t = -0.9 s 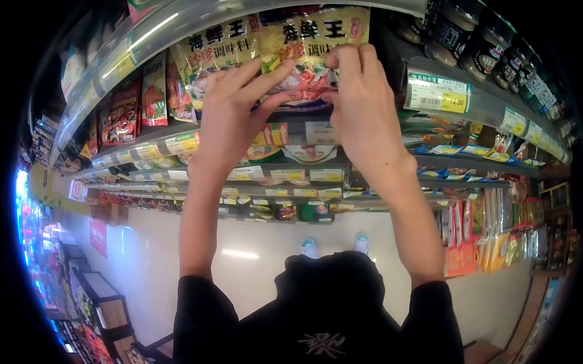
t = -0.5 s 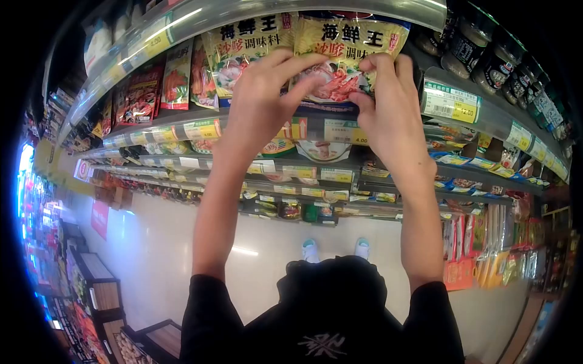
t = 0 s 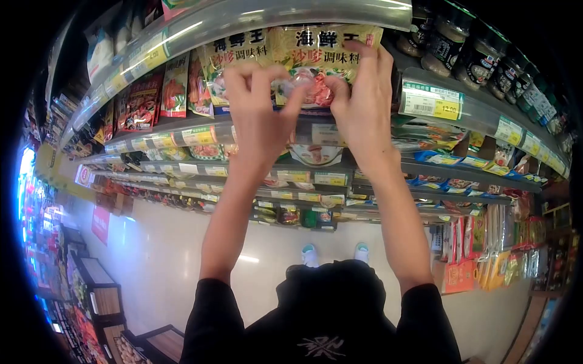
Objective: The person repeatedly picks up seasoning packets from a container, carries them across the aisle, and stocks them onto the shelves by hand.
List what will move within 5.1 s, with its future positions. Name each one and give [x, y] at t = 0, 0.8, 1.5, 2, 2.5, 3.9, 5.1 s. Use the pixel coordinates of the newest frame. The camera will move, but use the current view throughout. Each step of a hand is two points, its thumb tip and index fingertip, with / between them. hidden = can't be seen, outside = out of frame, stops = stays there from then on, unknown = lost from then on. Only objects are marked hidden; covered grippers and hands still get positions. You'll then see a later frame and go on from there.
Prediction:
left hand: [304, 84]/[291, 65] [388, 90]/[371, 94] [348, 302]/[338, 302] [366, 322]/[361, 318] outside outside outside
right hand: [336, 78]/[351, 45] [366, 256]/[367, 241] [372, 287]/[363, 278] [362, 311]/[353, 315] outside/[381, 362] outside outside

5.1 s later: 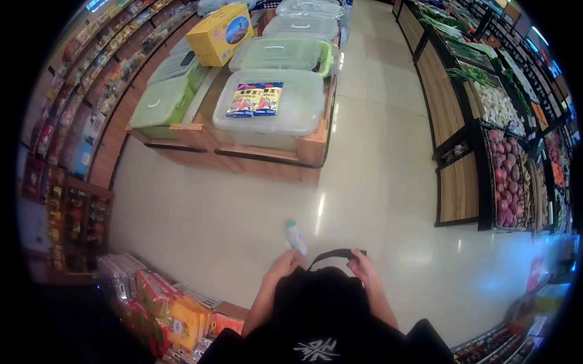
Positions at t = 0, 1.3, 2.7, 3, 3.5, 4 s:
yellow and blue seasoning packet: [268, 99] [268, 99] [300, 109] [320, 137] [307, 209] [324, 262]
left hand: [300, 263]/[300, 251] [269, 111]/[265, 104] [285, 114]/[287, 121] [305, 135]/[308, 139] [294, 197]/[300, 200] [324, 255]/[328, 254]
right hand: [352, 249]/[355, 251] [285, 105]/[290, 107] [307, 107]/[315, 103] [321, 142]/[322, 141] [298, 216]/[303, 212] [320, 275]/[327, 270]

